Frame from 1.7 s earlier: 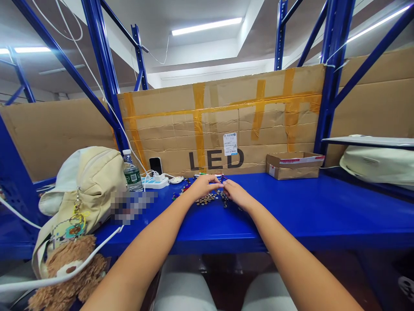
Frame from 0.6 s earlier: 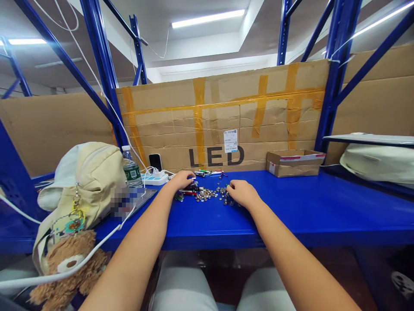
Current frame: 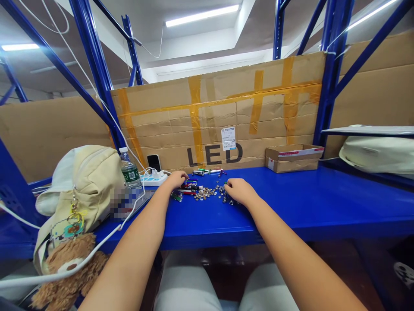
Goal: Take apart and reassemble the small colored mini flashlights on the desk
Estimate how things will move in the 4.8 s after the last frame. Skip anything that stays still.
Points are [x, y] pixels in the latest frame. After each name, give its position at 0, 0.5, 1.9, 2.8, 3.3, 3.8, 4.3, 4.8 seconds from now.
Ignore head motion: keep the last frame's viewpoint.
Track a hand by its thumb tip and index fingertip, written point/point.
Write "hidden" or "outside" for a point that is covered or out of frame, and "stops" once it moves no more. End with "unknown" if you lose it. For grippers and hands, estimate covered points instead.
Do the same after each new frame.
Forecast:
dark mini flashlight: hidden hidden [216, 178] [213, 181] [213, 181] [212, 184] stops
right hand: [227, 185]/[229, 192] [224, 185]/[226, 191] [220, 180]/[217, 182] [216, 184]/[216, 187] [217, 183]/[217, 188] [219, 184]/[220, 190] [217, 185]/[217, 192] [217, 187]/[220, 192]

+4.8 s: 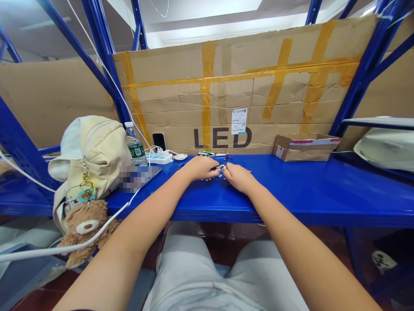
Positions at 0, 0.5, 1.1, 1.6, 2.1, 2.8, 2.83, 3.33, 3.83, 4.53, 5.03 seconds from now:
dark mini flashlight: [217, 168] [216, 164] [218, 164] [228, 164] hidden hidden hidden hidden hidden hidden hidden
left hand: [219, 169]/[213, 172] [220, 167]/[217, 168] [223, 167]/[221, 164] [227, 167]/[223, 166] [212, 170]/[212, 170] [204, 166]/[206, 166] [203, 166]/[206, 166] [211, 155]/[212, 153] [211, 152]/[215, 148] [197, 169]/[196, 166] [209, 157]/[208, 159]
right hand: [224, 168]/[226, 174] [239, 155]/[237, 164] [234, 155]/[235, 169] [229, 160]/[232, 170] [224, 169]/[231, 176] [232, 171]/[237, 175] [233, 171]/[238, 176] [233, 172]/[237, 177] [231, 172]/[236, 177] [231, 171]/[235, 177] [229, 169]/[232, 174]

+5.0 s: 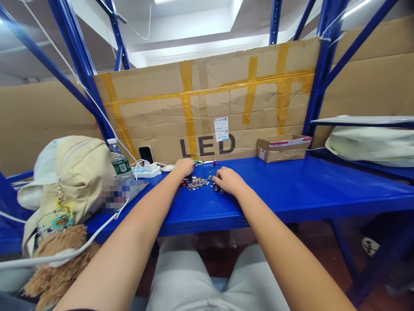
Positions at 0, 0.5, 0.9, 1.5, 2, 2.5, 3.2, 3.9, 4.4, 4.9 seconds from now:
blue mini flashlight: hidden hidden [213, 169] [209, 169] [208, 166] [209, 170] [211, 165] [210, 167] [212, 170] [205, 176]
left hand: [197, 166]/[196, 168] [218, 160]/[216, 157] [207, 173]/[211, 167] [207, 172]/[211, 170] [209, 169]/[210, 173] [208, 165]/[208, 176] [211, 167]/[210, 178] [206, 168]/[209, 168] [213, 172]/[215, 169] [205, 177]/[204, 185]
right hand: [215, 176]/[219, 181] [223, 161]/[222, 164] [218, 169]/[213, 166] [210, 173]/[208, 170] [212, 170]/[208, 169] [209, 175]/[212, 178] [215, 167]/[217, 173] [212, 166]/[216, 178] [213, 168]/[218, 174] [206, 174]/[210, 182]

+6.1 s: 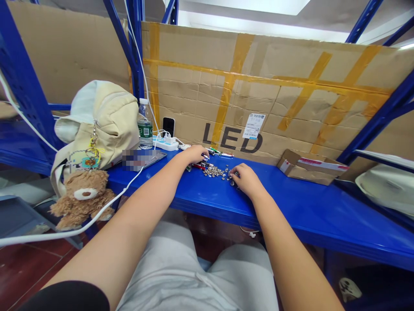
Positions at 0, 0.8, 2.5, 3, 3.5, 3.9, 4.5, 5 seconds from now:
left hand: [203, 158]/[208, 157] [203, 159]/[205, 158] [214, 155]/[216, 149] [218, 156]/[217, 152] unknown
right hand: [233, 174]/[230, 174] [231, 174]/[229, 175] [273, 179]/[268, 181] [272, 179]/[267, 181] [270, 180]/[264, 182] stops

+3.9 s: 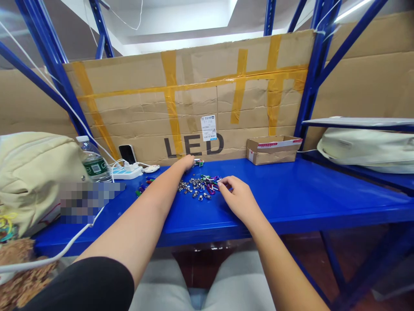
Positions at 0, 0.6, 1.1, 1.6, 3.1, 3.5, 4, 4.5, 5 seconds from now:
left hand: [196, 163]/[194, 161] [205, 165]/[198, 161] [201, 167]/[198, 166] [189, 163]/[186, 162] [196, 169]/[194, 166] [204, 166]/[201, 167] [202, 171]/[204, 174] [193, 170]/[195, 173] [185, 168]/[185, 167]
right hand: [220, 182]/[218, 186] [221, 183]/[217, 187] [219, 185]/[217, 189] [216, 187]/[215, 191] [213, 188]/[213, 194] stops

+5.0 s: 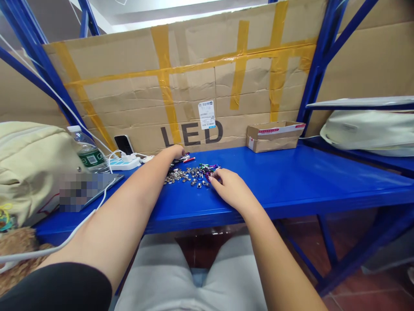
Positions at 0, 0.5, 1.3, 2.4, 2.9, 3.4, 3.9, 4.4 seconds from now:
red mini flashlight: hidden hidden [195, 156] [191, 160] [191, 152] [174, 164] hidden hidden
flashlight head with white insert: hidden hidden hidden [213, 170] [213, 171] [188, 185] [191, 189] [213, 174]
right hand: [211, 177]/[212, 182] [211, 178]/[212, 182] [210, 179]/[212, 184] [215, 171]/[215, 179] [215, 172]/[215, 181] [195, 187]/[196, 192] [194, 190]/[196, 196] [213, 176]/[214, 182]

